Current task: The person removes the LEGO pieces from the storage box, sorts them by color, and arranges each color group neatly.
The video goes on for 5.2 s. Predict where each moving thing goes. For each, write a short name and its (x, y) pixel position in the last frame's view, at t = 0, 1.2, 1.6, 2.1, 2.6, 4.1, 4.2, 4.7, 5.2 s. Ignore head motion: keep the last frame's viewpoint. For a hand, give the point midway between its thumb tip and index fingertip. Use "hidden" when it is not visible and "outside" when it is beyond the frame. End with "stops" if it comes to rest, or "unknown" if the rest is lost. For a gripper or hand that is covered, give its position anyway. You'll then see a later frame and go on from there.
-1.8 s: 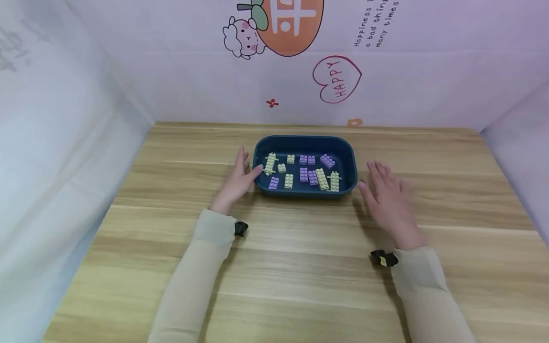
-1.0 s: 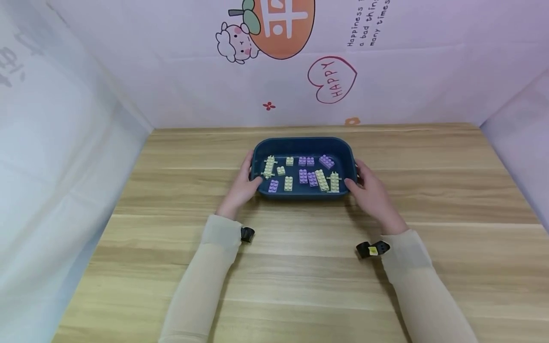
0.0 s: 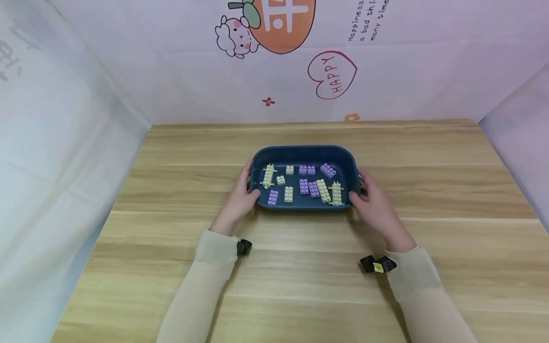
small square cream brick: (280, 180) (280, 180) (280, 180) (280, 180) (280, 180) (287, 172) (290, 175) (294, 188) (287, 206)
right hand: (359, 179) (331, 161) (311, 164) (291, 173) (283, 177) (294, 171) (296, 172) (300, 187) (294, 207)

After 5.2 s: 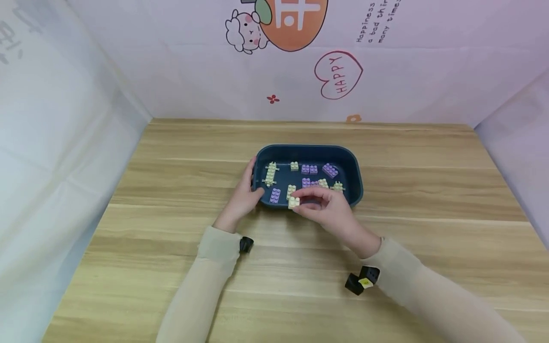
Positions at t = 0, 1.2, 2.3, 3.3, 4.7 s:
small square cream brick: (293, 203) (270, 235) stops
right hand: (299, 204) (274, 237) (277, 232) (301, 166) (297, 167)

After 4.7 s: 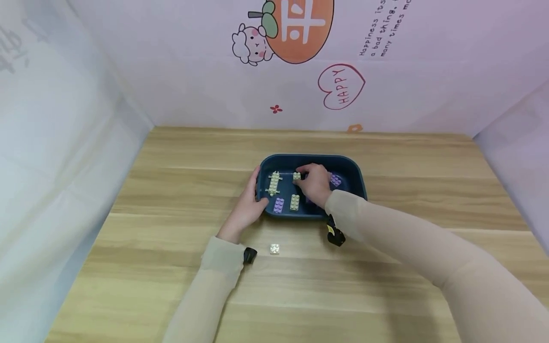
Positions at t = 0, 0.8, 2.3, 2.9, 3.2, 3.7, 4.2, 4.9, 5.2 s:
small square cream brick: (297, 177) (294, 178) (295, 246) (290, 248) stops
right hand: (300, 175) (298, 178) (299, 249) (294, 251) (293, 252) (309, 232) (334, 179) (299, 196) (297, 201)

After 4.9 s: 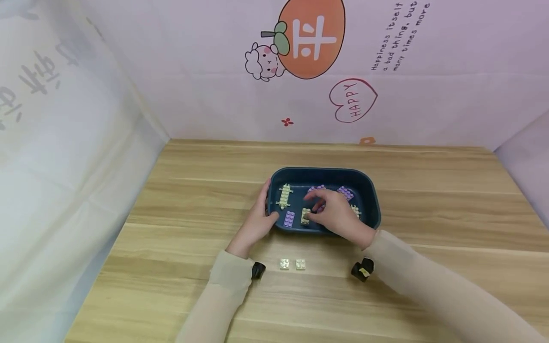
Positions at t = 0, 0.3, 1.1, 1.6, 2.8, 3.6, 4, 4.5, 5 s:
medium cream 2x4 brick: (305, 216) (306, 216) (305, 213) (313, 199) (325, 250) (314, 260) stops
right hand: (311, 209) (309, 213) (307, 213) (314, 201) (329, 252) (316, 262) (316, 261) (335, 240) (343, 208)

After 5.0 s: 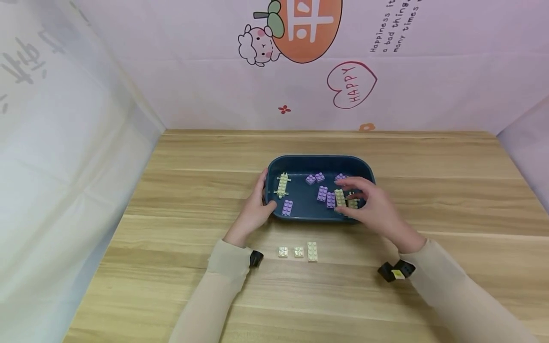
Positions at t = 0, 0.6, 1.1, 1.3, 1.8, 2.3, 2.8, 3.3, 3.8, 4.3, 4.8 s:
long cream 2x6 brick: (340, 198) (340, 199) (337, 198) (335, 197) (333, 187) (339, 196) (345, 229) (334, 253) stops
right hand: (341, 197) (341, 200) (340, 200) (338, 198) (335, 188) (342, 196) (349, 229) (338, 253) (334, 251) (333, 249) (359, 232)

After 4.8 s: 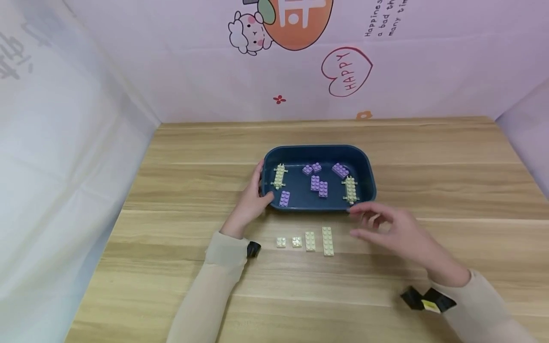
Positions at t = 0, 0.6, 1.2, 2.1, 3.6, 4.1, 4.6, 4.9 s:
cream brick with axle pegs: (350, 190) (350, 190) (349, 188) (340, 183) (360, 240) (352, 240) stops
right hand: (354, 222) (352, 186) (352, 188) (339, 183) (361, 241) (353, 242) stops

